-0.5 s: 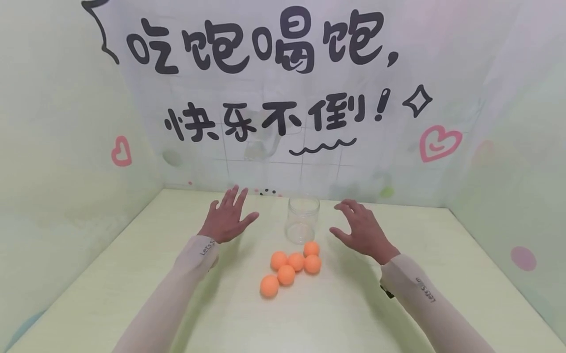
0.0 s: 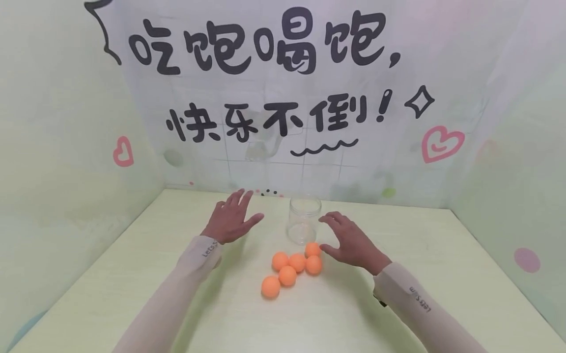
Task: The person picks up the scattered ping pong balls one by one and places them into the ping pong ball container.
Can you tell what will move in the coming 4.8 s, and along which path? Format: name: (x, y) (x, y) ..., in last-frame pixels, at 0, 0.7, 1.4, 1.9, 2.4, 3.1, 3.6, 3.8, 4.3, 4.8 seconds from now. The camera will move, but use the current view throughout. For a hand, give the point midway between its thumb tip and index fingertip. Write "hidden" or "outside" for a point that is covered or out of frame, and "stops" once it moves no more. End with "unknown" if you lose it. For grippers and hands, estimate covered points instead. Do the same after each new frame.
orange ping pong ball: (314, 265) (314, 265) (312, 264) (314, 266) (317, 267) (328, 242) (333, 232) (336, 228) (334, 209) (322, 198)
right hand: (312, 234) (301, 255) (298, 266) (303, 269) (305, 268) (318, 245) (323, 234) (325, 230) (323, 210) (310, 199)

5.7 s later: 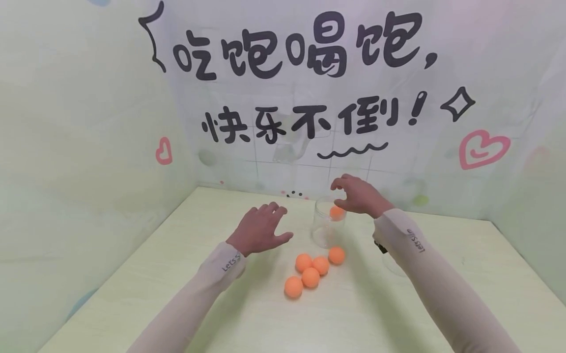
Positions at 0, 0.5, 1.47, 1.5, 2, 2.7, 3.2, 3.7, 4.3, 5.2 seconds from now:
right hand: (327, 197) (329, 199) (354, 206) (355, 207) (362, 225) (363, 234) (358, 235) (357, 237) (357, 239) (359, 242)

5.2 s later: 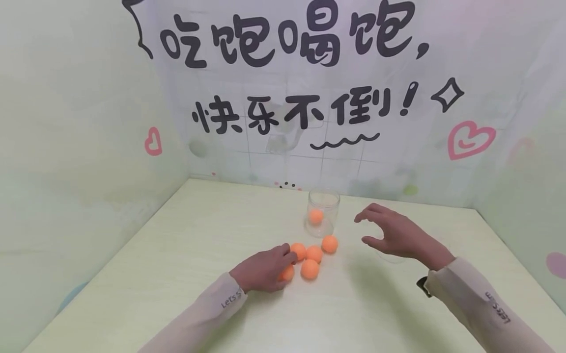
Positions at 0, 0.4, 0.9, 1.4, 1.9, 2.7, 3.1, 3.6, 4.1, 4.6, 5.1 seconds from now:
orange ping pong ball: (286, 273) (289, 259) (296, 224) (296, 205) (292, 189) (308, 178) (321, 174) (324, 174) (328, 175) (327, 221) (327, 221)
left hand: (281, 272) (282, 261) (291, 227) (291, 207) (286, 191) (302, 180) (313, 175) (320, 176) (322, 178) stops
right hand: (352, 231) (353, 233) (354, 236) (356, 238) (357, 240) (357, 245) (360, 246) stops

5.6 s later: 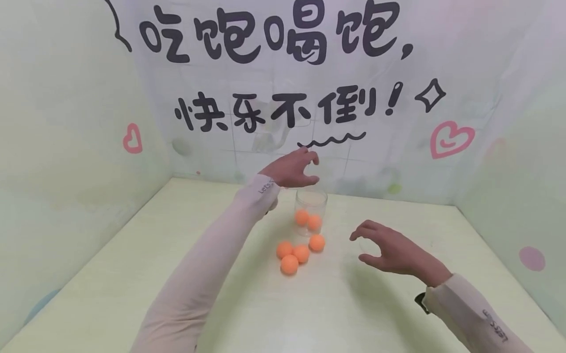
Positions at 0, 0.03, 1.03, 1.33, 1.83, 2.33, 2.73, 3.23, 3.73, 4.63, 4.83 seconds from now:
left hand: (308, 173) (307, 173) (280, 189) (275, 189) (274, 187) (277, 186) (278, 186) (278, 189) (277, 190) stops
right hand: (347, 250) (347, 250) (337, 245) (334, 246) (326, 243) (302, 251) (290, 257) (288, 259) (289, 258) (294, 258) (296, 254)

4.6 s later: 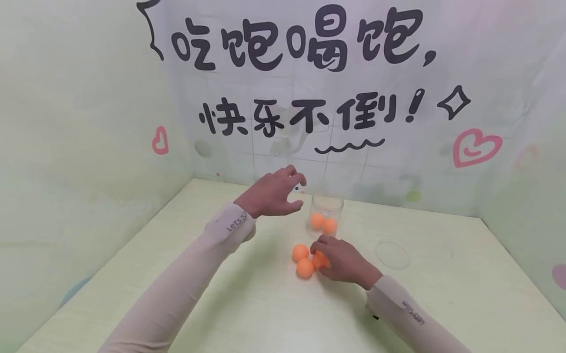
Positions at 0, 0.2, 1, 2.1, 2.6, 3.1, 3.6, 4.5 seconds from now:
orange ping pong ball: (321, 260) (324, 256) (339, 225) (342, 191) (335, 184) (335, 183) (333, 184) (318, 221)
right hand: (309, 261) (312, 258) (326, 229) (331, 193) (325, 185) stops

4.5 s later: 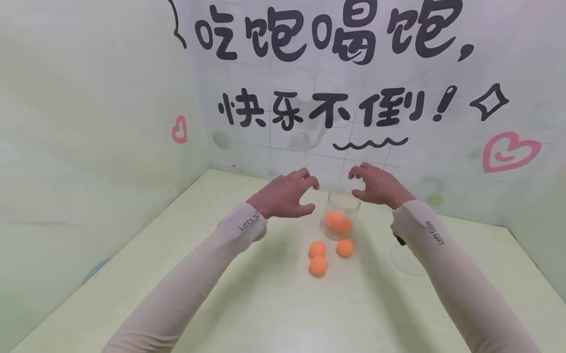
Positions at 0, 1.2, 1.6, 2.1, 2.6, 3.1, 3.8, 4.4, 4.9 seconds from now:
left hand: (307, 198) (308, 198) (309, 199) (308, 200) (307, 201) (309, 203) (316, 229) (321, 256) (321, 267)
right hand: (345, 186) (359, 192) (369, 200) (375, 214) (380, 226) (387, 236) (385, 238) (383, 241) (382, 241)

